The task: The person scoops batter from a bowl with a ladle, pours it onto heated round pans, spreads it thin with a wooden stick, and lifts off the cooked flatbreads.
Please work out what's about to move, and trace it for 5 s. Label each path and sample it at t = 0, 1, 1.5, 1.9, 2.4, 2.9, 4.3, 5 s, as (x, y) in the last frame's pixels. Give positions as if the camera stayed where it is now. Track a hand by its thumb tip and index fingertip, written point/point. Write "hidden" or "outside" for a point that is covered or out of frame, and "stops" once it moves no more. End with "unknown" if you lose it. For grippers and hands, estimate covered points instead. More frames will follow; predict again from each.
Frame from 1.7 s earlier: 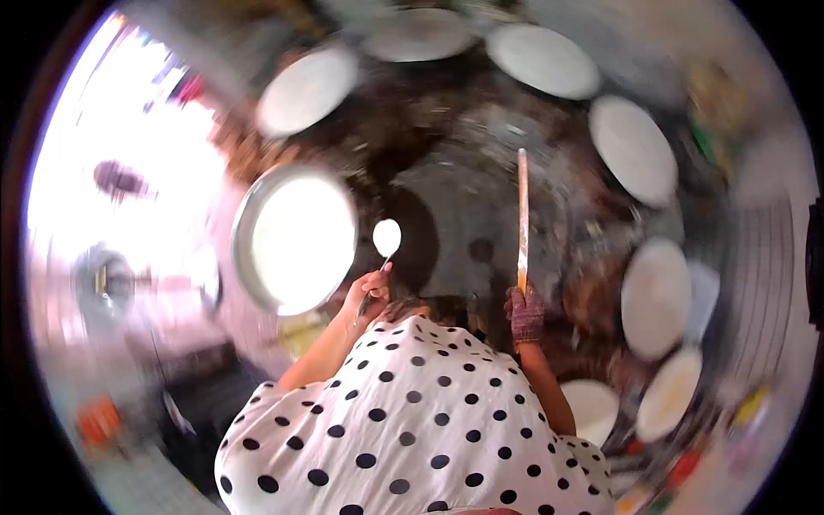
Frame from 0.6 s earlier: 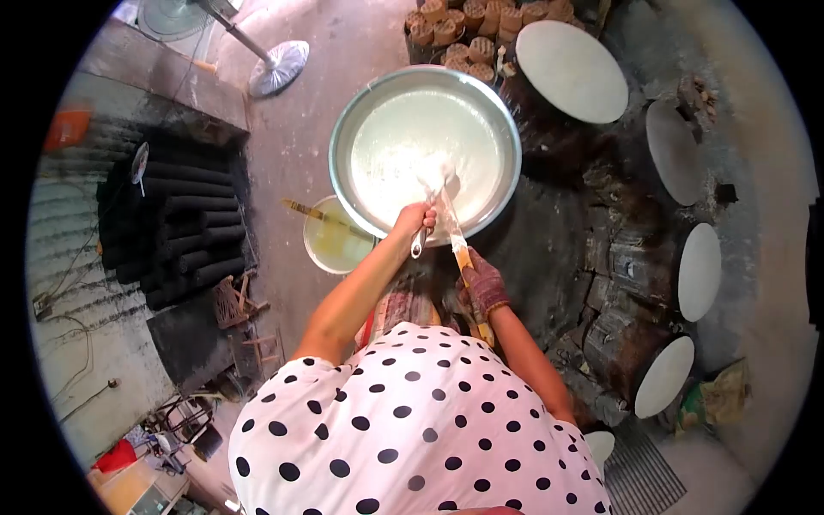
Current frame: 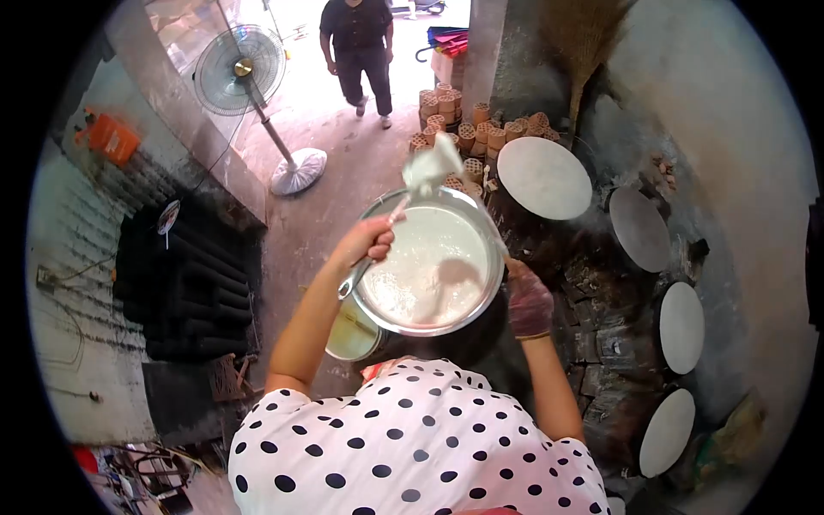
metal ladle: (406, 200) (669, 238) (662, 238) (644, 171) (628, 189) (621, 201) (620, 218) (613, 218)
long flat wooden spreading stick: (500, 245) (669, 311) (679, 279) (663, 266) (657, 252) (654, 245) (654, 229) (654, 224)
left hand: (390, 222)/(404, 219) (662, 245)/(663, 249) (659, 239)/(657, 243) (638, 184)/(636, 177) (621, 198)/(621, 199) (616, 214)/(616, 214) (618, 235)/(618, 232) (613, 233)/(612, 230)
right hand: (509, 279)/(513, 263) (658, 349)/(667, 338) (668, 301)/(677, 298) (652, 278)/(653, 281) (650, 258)/(652, 263) (649, 259)/(651, 261) (660, 247)/(660, 244) (659, 247)/(661, 242)

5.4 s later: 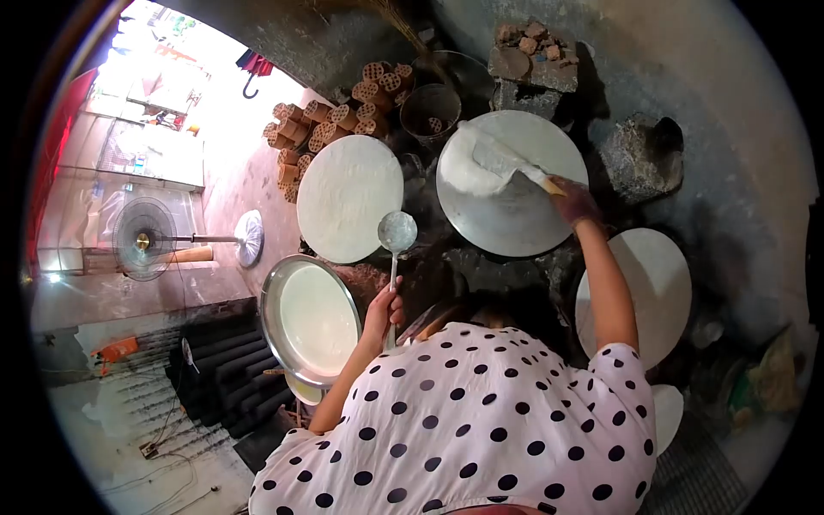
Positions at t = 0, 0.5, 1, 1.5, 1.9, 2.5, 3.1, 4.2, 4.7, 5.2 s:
metal ladle: (394, 261) (394, 290) (389, 303) (361, 321) (345, 321) (373, 306) (407, 293) (413, 290) (471, 216) (456, 228)
long flat wooden spreading stick: (521, 165) (513, 207) (567, 216) (503, 247) (479, 252) (529, 260) (567, 237) (552, 226) (533, 229) (507, 225)
left hand: (392, 291)/(400, 278) (396, 323)/(402, 309) (390, 331)/(396, 317) (358, 348)/(366, 337) (343, 351)/(351, 339) (366, 335)/(377, 324) (398, 321)/(410, 309) (398, 319)/(410, 308) (470, 230)/(475, 230) (440, 254)/(456, 247)
right hand: (555, 195)/(559, 179) (558, 223)/(547, 206) (594, 252)/(594, 230) (490, 268)/(488, 276) (473, 277)/(470, 284) (530, 296)/(524, 303) (566, 250)/(561, 256) (552, 251)/(558, 238) (519, 275)/(531, 263) (520, 251)/(526, 234)

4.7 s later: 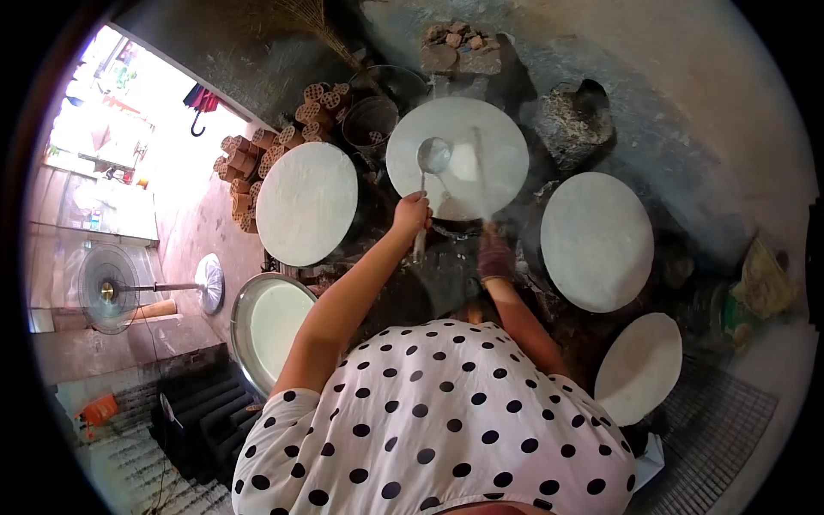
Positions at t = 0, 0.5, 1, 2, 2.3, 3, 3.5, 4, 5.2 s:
metal ladle: (425, 184) (414, 180) (465, 316) (594, 409) (560, 402) (542, 392) (527, 395) (523, 389) (574, 485)
long flat wooden spreading stick: (484, 191) (460, 192) (445, 327) (645, 434) (615, 396) (585, 390) (615, 372) (603, 406) outside
thin round flatbread: (639, 368) (639, 368) (639, 368) (639, 368) (639, 368) (639, 368) (639, 369) (652, 385) outside
left hand: (426, 197)/(430, 197) (403, 206)/(417, 199) (436, 336)/(449, 331) (567, 438)/(572, 425) (535, 429)/(544, 419) (511, 436)/(520, 417) (500, 422)/(512, 412) (494, 411)/(506, 405) (554, 494)/(558, 488)
right hand: (481, 236)/(489, 223) (477, 213)/(479, 198) (467, 357)/(463, 341) (626, 434)/(619, 436) (588, 408)/(582, 407) (590, 419)/(602, 412) (628, 401)/(631, 395) (611, 430)/(619, 421) outside

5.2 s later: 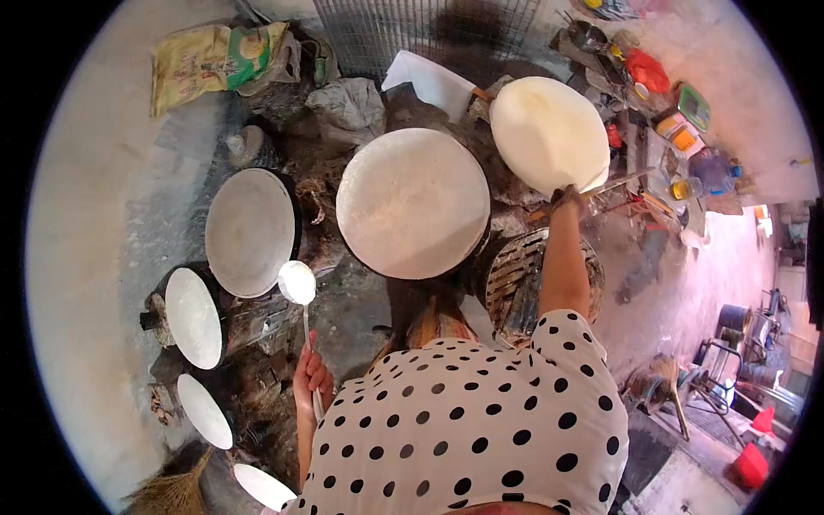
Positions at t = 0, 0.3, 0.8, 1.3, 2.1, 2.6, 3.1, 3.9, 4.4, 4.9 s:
metal ladle: (305, 313) (290, 331) (252, 410) (278, 445) (400, 503) (401, 482) outside outside (246, 389) (224, 240)
long flat wooden spreading stick: (599, 189) (581, 202) (220, 212) (259, 304) (358, 509) (382, 498) outside (324, 483) (303, 359) (272, 224)
left hand: (305, 352)/(313, 334) (294, 368)/(299, 348) (271, 429)/(268, 416) (294, 455)/(288, 443) (403, 501)/(403, 499) (403, 479)/(402, 477) outside outside/(334, 514) (268, 416)/(266, 401) (226, 256)/(234, 249)
right hand: (579, 174)/(571, 185) (547, 166)/(534, 177) (231, 214)/(236, 203) (235, 280)/(230, 273) (347, 501)/(346, 499) (377, 492)/(375, 489) outside (346, 471)/(328, 471) (350, 375)/(341, 361) (321, 264)/(317, 238)

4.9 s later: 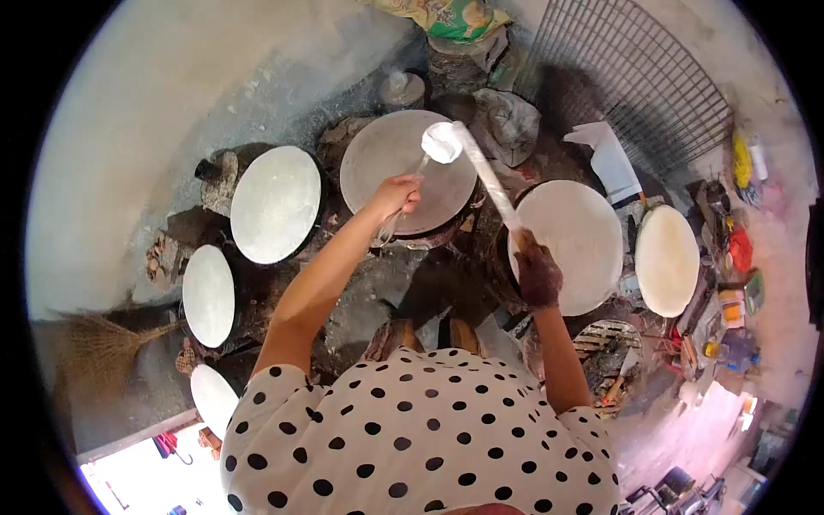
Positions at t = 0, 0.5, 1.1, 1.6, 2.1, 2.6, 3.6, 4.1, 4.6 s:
metal ladle: (424, 165) (420, 139) (327, 163) (316, 190) (314, 199) (309, 218) (311, 234) (306, 242) (310, 262)
long flat wooden spreading stick: (493, 191) (474, 190) (425, 179) (426, 163) (425, 159) (423, 154) (419, 152) (405, 176) (417, 177)
left hand: (417, 180)/(425, 180) (407, 161)/(411, 148) (314, 193)/(323, 181) (302, 221)/(314, 216) (305, 233)/(316, 224) (307, 250)/(318, 241) (308, 264)/(319, 256) (307, 270)/(316, 260) (312, 288)/(319, 279)
right hand: (519, 256)/(529, 233) (473, 245)/(485, 233) (413, 202)/(431, 195) (425, 194)/(432, 190) (439, 189)/(450, 178) (441, 179)/(446, 168) (446, 171)/(448, 158) (447, 186)/(444, 174) (453, 183)/(443, 173)

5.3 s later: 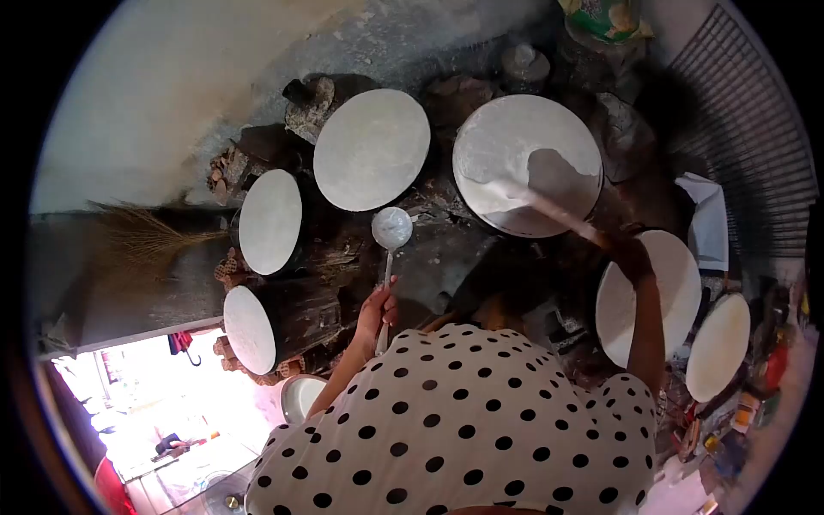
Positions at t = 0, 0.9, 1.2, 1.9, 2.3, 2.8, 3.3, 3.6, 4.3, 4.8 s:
metal ladle: (389, 259) (348, 284) (353, 277) (410, 262) (422, 263) (419, 263) (423, 264) (443, 263) (480, 194) (474, 177)
long flat wooden spreading stick: (556, 214) (483, 214) (537, 239) (513, 234) (571, 198) (552, 203) (567, 208) (560, 200) (525, 178) (501, 254)
left hand: (386, 288)/(395, 278) (339, 313)/(352, 305) (344, 306)/(357, 297) (396, 295)/(410, 287) (406, 296)/(420, 286) (403, 295)/(417, 287) (405, 302)/(421, 292) (427, 290)/(440, 286) (472, 208)/(484, 205) (474, 187)/(471, 195)
right hand: (597, 248)/(594, 231) (477, 246)/(475, 254) (517, 265)/(522, 271) (533, 277)/(534, 281) (569, 215)/(568, 219) (552, 239)/(556, 228) (566, 234)/(570, 225) (561, 237)/(564, 219) (523, 246)/(529, 228) (525, 295)/(529, 274)

